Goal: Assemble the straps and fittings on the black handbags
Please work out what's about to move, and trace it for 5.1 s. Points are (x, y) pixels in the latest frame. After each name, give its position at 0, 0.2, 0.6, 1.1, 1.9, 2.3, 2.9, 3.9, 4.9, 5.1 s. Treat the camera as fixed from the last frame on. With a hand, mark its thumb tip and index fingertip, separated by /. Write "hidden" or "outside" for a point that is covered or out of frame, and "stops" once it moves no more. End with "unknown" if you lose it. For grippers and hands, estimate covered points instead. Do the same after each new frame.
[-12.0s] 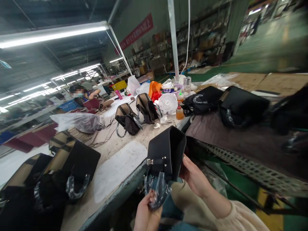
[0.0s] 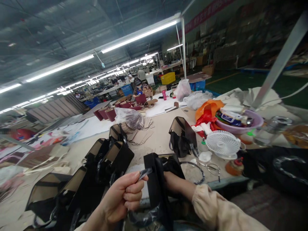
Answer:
black handbag with plastic-wrapped handles: (161, 186) (164, 183) (170, 185) (177, 181) (164, 158) (161, 167) (157, 166) stops
left hand: (139, 175)/(145, 180) (137, 180)/(145, 184) (124, 168)/(132, 167) (131, 160)/(137, 158) (145, 176)/(146, 172) (148, 183)/(148, 178) (151, 193)/(152, 186) (147, 171)/(144, 162) (149, 166)/(150, 162) (149, 166)/(150, 162)
right hand: (161, 184)/(154, 182) (189, 177)/(183, 170) (211, 165)/(211, 171) (214, 149)/(221, 157) (175, 211)/(169, 198) (155, 208)/(151, 205) (157, 173)/(156, 174) (169, 155)/(168, 156) (153, 163)/(153, 160) (150, 165)/(149, 162)

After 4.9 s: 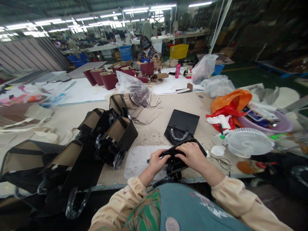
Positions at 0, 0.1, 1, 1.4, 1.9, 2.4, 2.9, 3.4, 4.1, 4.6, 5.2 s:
right hand: (176, 154)/(176, 150) (174, 156)/(171, 152) (171, 154)/(169, 156) (170, 151)/(169, 154) (170, 151)/(170, 154) (171, 151)/(171, 154) (173, 153)/(175, 153) (175, 148)/(177, 151) stops

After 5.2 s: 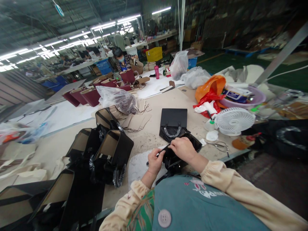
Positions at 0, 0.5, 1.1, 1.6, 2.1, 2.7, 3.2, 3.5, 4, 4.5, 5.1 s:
left hand: (164, 152)/(164, 152) (164, 151)/(164, 154) (163, 151)/(164, 149) (164, 151)/(165, 150) (164, 152)/(165, 151) (168, 145)/(169, 144) (167, 144)/(169, 144) (168, 144)/(169, 144) (172, 143)/(172, 141) (171, 140)/(170, 143) (171, 142)/(171, 144)
right hand: (169, 145)/(173, 147) (169, 146)/(173, 147) (171, 145)/(174, 146) (171, 144)/(175, 146) (172, 144)/(171, 139) (174, 143)/(172, 137) (175, 140)/(174, 137) (175, 140)/(175, 139) (175, 139)/(176, 139) (179, 137)/(178, 134) (180, 136)/(179, 136)

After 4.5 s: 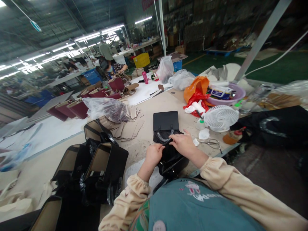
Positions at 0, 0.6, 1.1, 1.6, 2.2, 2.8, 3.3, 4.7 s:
left hand: (163, 147)/(164, 149) (164, 148)/(165, 150) (168, 144)/(167, 145) (167, 143)/(166, 144) (167, 143)/(167, 145) (168, 145)/(168, 142) (167, 145)/(167, 143) (172, 140)/(171, 141)
right hand: (171, 142)/(170, 139) (171, 142)/(171, 141) (171, 141)/(172, 141) (175, 139)/(174, 137) (175, 138)/(175, 138) (175, 138)/(176, 138) (175, 138)/(176, 138) (179, 137)/(177, 135)

